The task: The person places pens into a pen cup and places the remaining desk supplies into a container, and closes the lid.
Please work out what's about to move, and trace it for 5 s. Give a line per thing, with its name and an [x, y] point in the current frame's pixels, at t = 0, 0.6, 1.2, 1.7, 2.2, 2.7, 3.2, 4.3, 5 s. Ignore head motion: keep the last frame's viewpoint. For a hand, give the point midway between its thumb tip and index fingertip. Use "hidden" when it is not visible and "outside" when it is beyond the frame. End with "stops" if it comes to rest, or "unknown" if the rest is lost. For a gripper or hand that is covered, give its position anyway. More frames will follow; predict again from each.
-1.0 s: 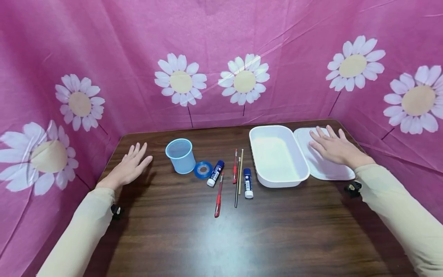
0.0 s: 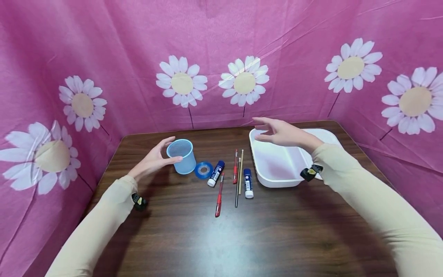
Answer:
light blue pen cup: [182, 157] [180, 161] [177, 165] stops
yellow pencil: [242, 172] [242, 172] [240, 174] [234, 173] [234, 171] [227, 162] [216, 157] [178, 143] [175, 152]
left hand: [180, 148] [180, 154] [177, 158] stops
right hand: [259, 128] [234, 145] [236, 152] [232, 157] [231, 160] [224, 151] [214, 143] [178, 133] [176, 140]

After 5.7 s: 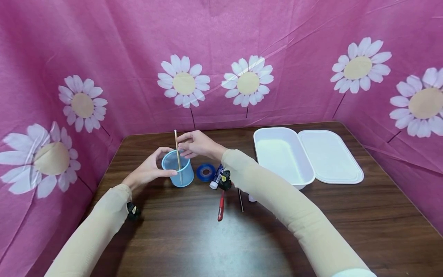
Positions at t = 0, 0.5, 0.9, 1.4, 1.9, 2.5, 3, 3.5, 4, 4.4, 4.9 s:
black pencil: [239, 192] [239, 192] [239, 192] [239, 192] [240, 188] [244, 185] [243, 184] [243, 184] [243, 182] [237, 172] [225, 171]
blue and white glue stick: [251, 198] [251, 198] [251, 198] [251, 198] [251, 198] [256, 188] [263, 189] stops
right hand: [179, 144] [188, 143] [200, 144] [226, 155] [239, 167] [239, 170] [238, 169] [237, 170] [236, 168] [230, 156] [220, 152]

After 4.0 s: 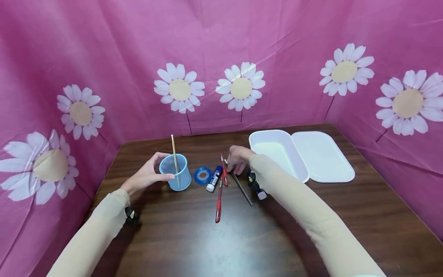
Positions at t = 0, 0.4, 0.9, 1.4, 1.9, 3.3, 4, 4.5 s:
black pencil: [238, 183] [232, 173] [221, 172] [199, 165] [187, 146] [182, 156] [175, 159] [175, 159]
right hand: [232, 170] [226, 159] [216, 155] [200, 144] [197, 126] [184, 141] [186, 142] [196, 139]

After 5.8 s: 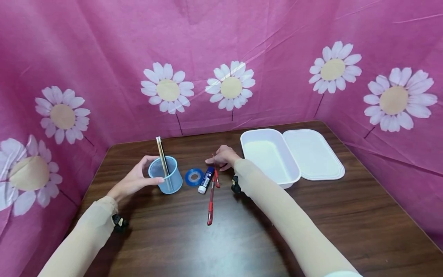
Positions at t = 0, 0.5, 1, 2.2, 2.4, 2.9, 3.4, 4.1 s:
red pen: [216, 172] [218, 171] [219, 171] [199, 157] [193, 155] [178, 150] [170, 154] [172, 160]
right hand: [215, 161] [216, 164] [218, 163] [203, 144] [198, 141] [182, 134] [172, 137] [170, 146]

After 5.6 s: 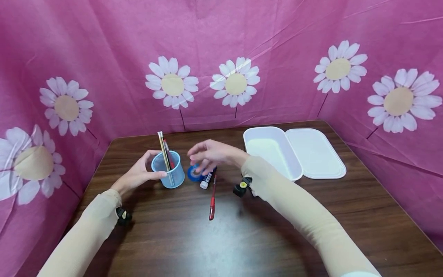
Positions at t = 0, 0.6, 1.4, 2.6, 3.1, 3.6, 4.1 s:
red pen: [213, 199] [213, 199] [215, 198] [221, 195] [210, 186] [199, 168] [182, 143]
right hand: [193, 159] [217, 184] [216, 186] [216, 188] [205, 178] [195, 159] [182, 134]

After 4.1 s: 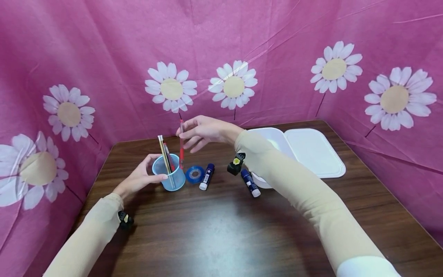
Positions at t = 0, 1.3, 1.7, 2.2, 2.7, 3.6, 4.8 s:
red pen: [181, 145] [171, 157] [172, 159] stops
left hand: [166, 167] [167, 167] [167, 167] [167, 167] [167, 168] [159, 153] [214, 174]
right hand: [181, 136] [171, 151] [172, 154] [172, 154] [176, 151] [193, 139] [288, 148]

